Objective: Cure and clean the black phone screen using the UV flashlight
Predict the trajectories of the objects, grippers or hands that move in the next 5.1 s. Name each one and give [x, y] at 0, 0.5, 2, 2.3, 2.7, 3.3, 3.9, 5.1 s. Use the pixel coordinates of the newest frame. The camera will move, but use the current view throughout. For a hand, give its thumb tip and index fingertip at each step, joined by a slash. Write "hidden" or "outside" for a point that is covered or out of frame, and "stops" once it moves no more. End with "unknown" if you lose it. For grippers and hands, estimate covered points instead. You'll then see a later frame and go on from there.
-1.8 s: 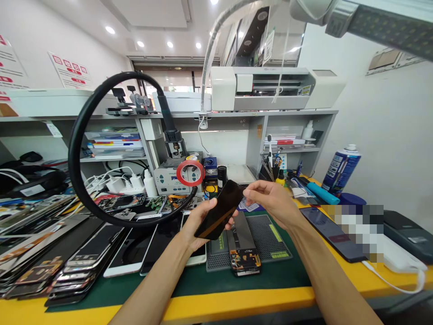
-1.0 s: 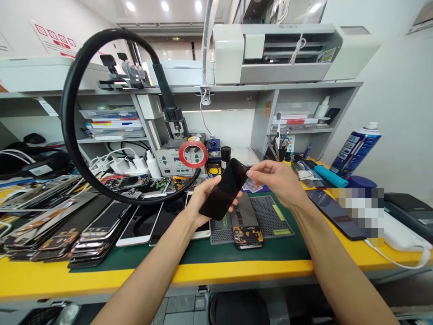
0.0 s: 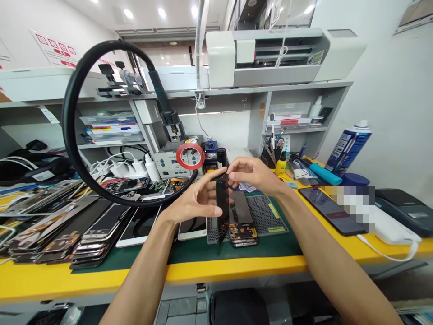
left hand: [222, 210]/[228, 169] [217, 210]/[219, 166] [222, 174]/[220, 176] [220, 177]/[220, 177] [219, 177]/[221, 178] [221, 178]/[223, 178] [216, 176]/[218, 177] [223, 174]/[221, 181]
right hand: [228, 176]/[229, 175] [223, 175]/[217, 172] [225, 183]/[222, 179] [222, 178]/[224, 180] [222, 176]/[225, 178] [229, 185]/[229, 182] [226, 184]/[219, 181] unknown

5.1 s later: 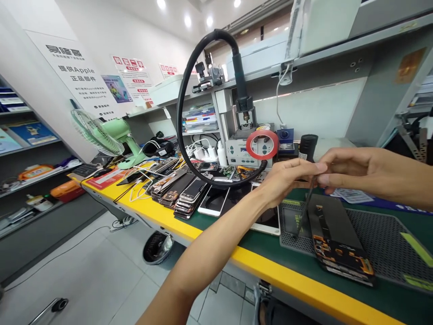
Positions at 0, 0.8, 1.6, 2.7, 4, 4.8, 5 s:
black phone screen: [305, 209] [308, 204] [310, 203] [311, 207] [306, 205] [306, 188] [307, 189]
left hand: [323, 167]/[317, 175] [318, 168]/[318, 177] [318, 167]/[320, 178] [317, 171]/[316, 179] [313, 165]/[314, 177] [301, 151]/[344, 182] [305, 151]/[340, 184]

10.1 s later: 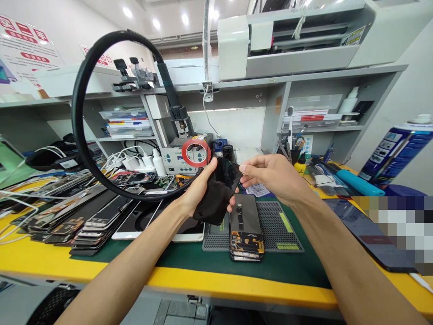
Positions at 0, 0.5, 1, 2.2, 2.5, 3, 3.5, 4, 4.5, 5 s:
right hand: [239, 167]/[241, 174] [239, 167]/[241, 173] [240, 168]/[241, 174] [237, 167]/[238, 172] [234, 169]/[233, 173] [232, 170]/[235, 175] stops

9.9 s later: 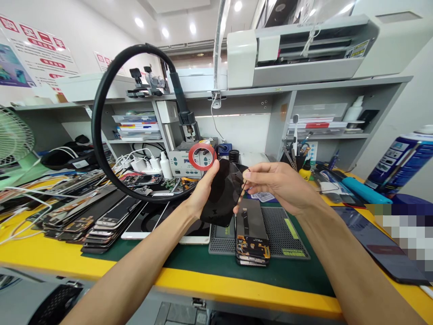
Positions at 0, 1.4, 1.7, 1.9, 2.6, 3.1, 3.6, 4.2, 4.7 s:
black phone screen: [221, 193] [221, 193] [221, 193] [221, 193] [228, 183] stops
right hand: [240, 173]/[242, 180] [241, 174]/[242, 180] [240, 174]/[242, 180] [241, 174]/[241, 180] [251, 166]/[252, 169] [249, 162]/[249, 166] [248, 162]/[251, 167] [252, 162]/[253, 166] [253, 162]/[252, 167]

